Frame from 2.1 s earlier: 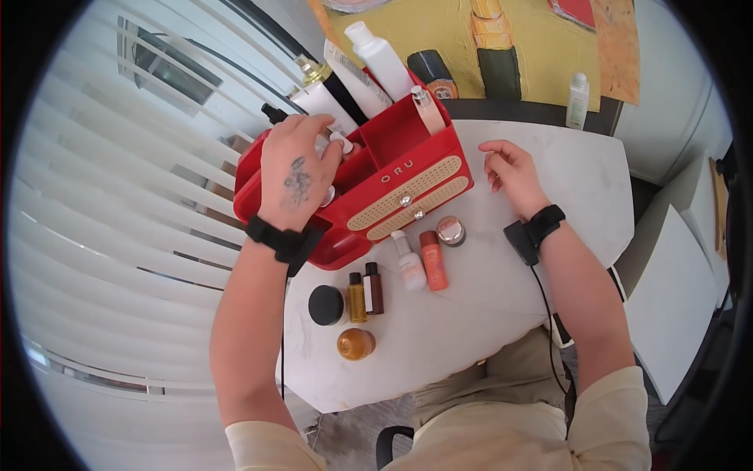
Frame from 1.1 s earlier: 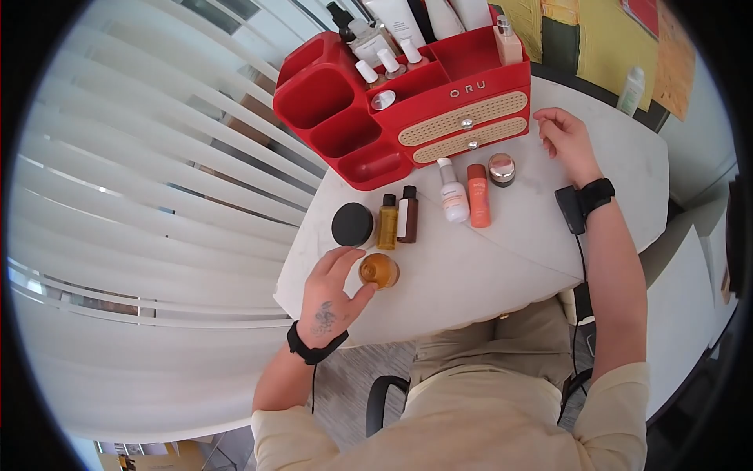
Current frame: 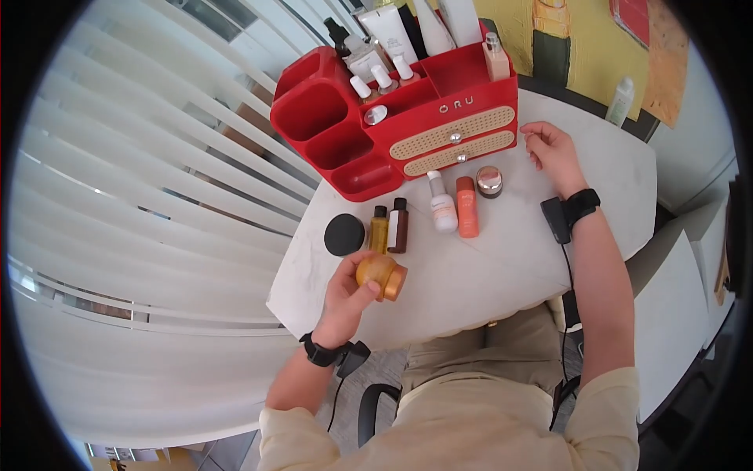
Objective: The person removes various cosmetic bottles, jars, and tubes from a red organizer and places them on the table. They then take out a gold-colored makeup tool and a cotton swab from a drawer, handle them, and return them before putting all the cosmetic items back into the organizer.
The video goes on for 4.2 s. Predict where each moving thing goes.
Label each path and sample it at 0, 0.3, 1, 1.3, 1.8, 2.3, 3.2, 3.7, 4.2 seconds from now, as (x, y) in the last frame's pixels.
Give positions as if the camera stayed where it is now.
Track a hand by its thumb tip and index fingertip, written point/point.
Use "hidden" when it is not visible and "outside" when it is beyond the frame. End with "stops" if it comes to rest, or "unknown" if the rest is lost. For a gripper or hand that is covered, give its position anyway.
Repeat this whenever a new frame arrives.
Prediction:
round amber jar: (381, 277) (386, 279) (391, 289) (394, 285) (334, 174) (291, 68) (304, 81) stops
pale pink pump bottle: (441, 204) (441, 204) (441, 204) (441, 204) (441, 204) (441, 204) (441, 204) (440, 206) (420, 198)
left hand: (376, 283)/(376, 253) (390, 289)/(384, 251) (403, 303)/(390, 265) (400, 307)/(394, 266) (343, 195)/(324, 150) (304, 69)/(286, 65) (438, 197)/(424, 179) (441, 202)/(422, 188) (426, 213)/(408, 185)
right hand: (528, 137)/(520, 134) (529, 137)/(521, 134) (530, 137)/(521, 133) (530, 137)/(521, 133) (528, 138)/(520, 134) (527, 138)/(520, 134) (534, 132)/(527, 132) (500, 163)/(509, 175) (450, 211)/(474, 219)

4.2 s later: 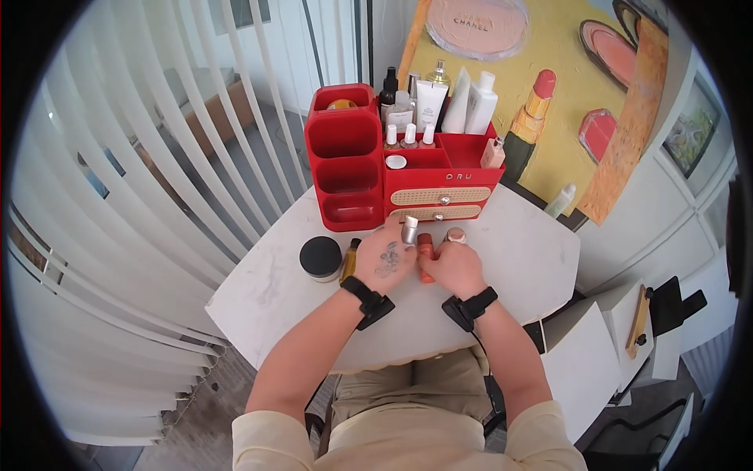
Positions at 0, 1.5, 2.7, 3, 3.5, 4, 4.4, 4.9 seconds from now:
pale pink pump bottle: (407, 239) (405, 259) (475, 143) (473, 137) stops
coral bottle: (426, 258) (454, 134) (453, 128) stops
dark brown bottle with white label: (374, 262) (374, 262) (374, 262) (374, 262) (374, 262) (384, 258) (398, 253) (459, 138)
left hand: (412, 251)/(400, 226) (411, 270)/(404, 246) (482, 152)/(470, 139) (492, 171)/(489, 157) (478, 177)/(480, 160) (391, 263)/(389, 244) (400, 266)/(396, 248) (472, 147)/(465, 129)
right hand: (425, 256)/(440, 267) (467, 147)/(472, 138) (499, 216)/(494, 207) (496, 217)/(492, 209) (496, 217)/(490, 211) (475, 228)/(471, 221) (461, 250)/(463, 222) (462, 249)/(465, 221)

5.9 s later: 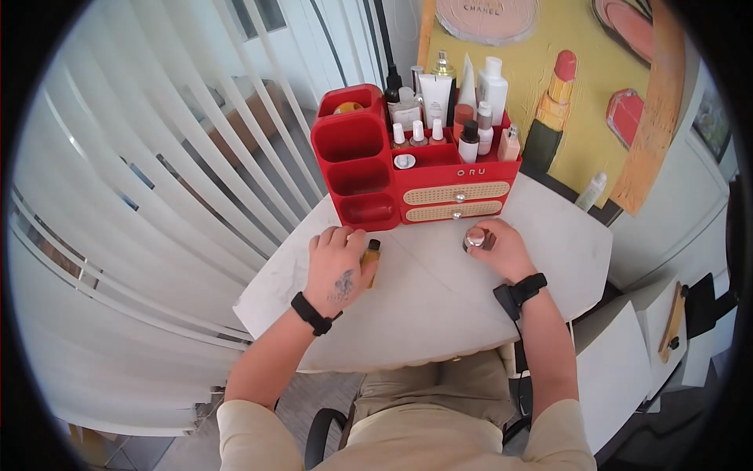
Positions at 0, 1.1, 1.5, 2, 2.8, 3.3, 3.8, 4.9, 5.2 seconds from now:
yellow bottle with black cap: (371, 261) (371, 261) (384, 268) (488, 180) (492, 145) stops
small jar with shiny metallic lid: (475, 239) (429, 157) stops
wide jar with black lid: hidden (334, 261) (338, 260) (341, 260) (345, 261) (349, 263) (419, 225) hidden hidden
upper red drawer with woven front: (458, 193) (458, 193) (458, 193) (458, 193) (458, 193) (452, 193) (462, 237) (457, 204) (455, 196)
left hand: (369, 261)/(364, 233) (338, 272)/(327, 242) (343, 278)/(328, 239) (343, 276)/(327, 238) (351, 281)/(334, 237) (352, 280)/(338, 238) (422, 251)/(403, 194) (410, 247)/(408, 223) (355, 239)/(356, 227)
right hand: (473, 252)/(478, 231) (401, 190)/(416, 179) (380, 260)/(400, 264) (486, 184)/(496, 174) (484, 196)/(490, 195) (457, 196)/(459, 217) (462, 247)/(462, 266) (462, 205)/(466, 219) (475, 199)/(477, 214)

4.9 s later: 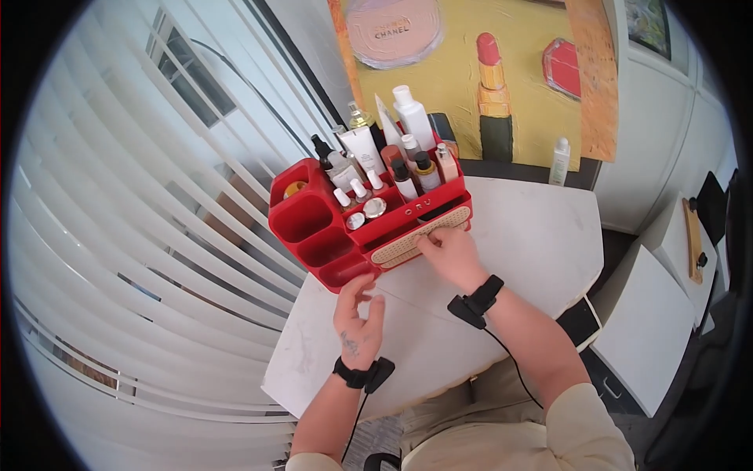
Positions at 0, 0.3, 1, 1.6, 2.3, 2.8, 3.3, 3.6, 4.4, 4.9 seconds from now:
left hand: (381, 298)/(371, 277) (340, 302)/(337, 291) (294, 301)/(309, 284) (304, 284)/(314, 266) (324, 287)/(316, 269) (328, 291)/(317, 269) (329, 291)/(310, 271) (329, 291)/(314, 269) stops
right hand: (419, 240)/(430, 250) (432, 229)/(441, 240) (482, 192)/(473, 191) (479, 196)/(465, 200) (479, 195)/(466, 197) (478, 196)/(465, 198) stops

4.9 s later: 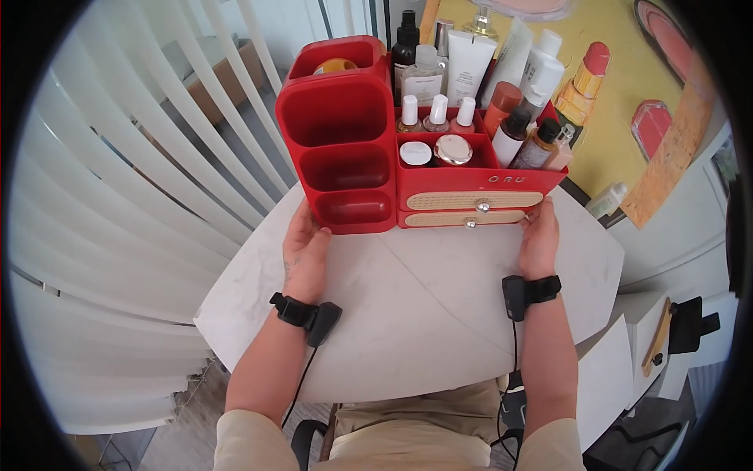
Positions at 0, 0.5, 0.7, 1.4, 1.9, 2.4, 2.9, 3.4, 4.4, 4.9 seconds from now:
left hand: (326, 231)/(314, 190) (327, 232)/(316, 190) (326, 232)/(308, 190) (318, 230)/(302, 193) (319, 231)/(305, 195) (330, 237)/(317, 196) (326, 235)/(299, 194) (329, 234)/(318, 192) stops
right hand: (548, 198)/(526, 190) (547, 198)/(526, 191) (549, 197)/(527, 190) (544, 201)/(522, 193) (546, 198)/(526, 188) (545, 200)/(526, 191) (547, 199)/(527, 189) (547, 198)/(528, 188) (478, 237)/(471, 245) (484, 230)/(473, 229)

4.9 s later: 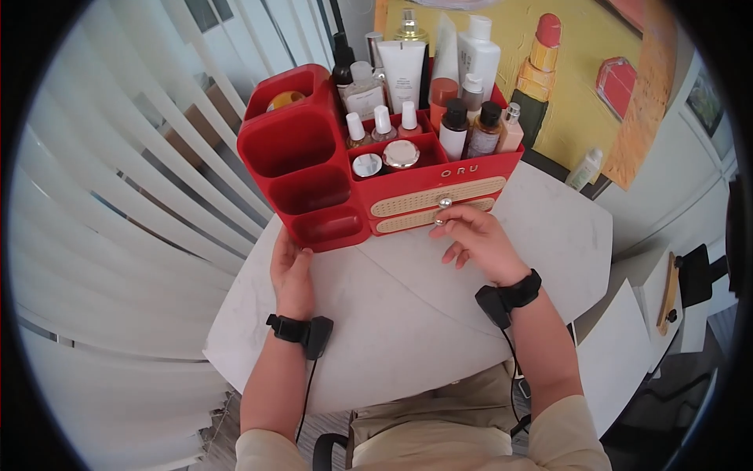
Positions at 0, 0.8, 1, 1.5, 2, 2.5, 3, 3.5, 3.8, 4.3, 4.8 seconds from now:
lower red drawer with woven front: (435, 217) (442, 242) (444, 262) (443, 265) (443, 265) (443, 265) (442, 265) (436, 217) stops
slim gold makeup tool: hidden hidden (451, 258) (441, 260) (432, 263) (422, 265) (430, 292) (416, 246) (412, 282) (429, 259) (394, 286)
white-tipped swab with gold handle: hidden (384, 256) (384, 256) (384, 256) (387, 284) (390, 279) (399, 308) (402, 255) (409, 284) (433, 275) hidden
left hand: (308, 251)/(292, 216) (304, 251)/(289, 218) (303, 251)/(289, 218) (302, 250)/(289, 219) (303, 250)/(288, 220) (304, 251)/(289, 220) (303, 252)/(288, 220) (302, 252)/(287, 220) (297, 267)/(287, 240) (379, 293)/(379, 266) (378, 289)/(375, 265)
right hand: (451, 223)/(441, 224) (456, 255)/(445, 248) (461, 280)/(449, 270) (438, 263)/(435, 235) (433, 268)/(439, 261) (444, 265)/(431, 258) (447, 298)/(434, 287) (432, 256)/(423, 242) (434, 281)/(419, 266) (451, 268)/(444, 260) (426, 288)/(418, 289)

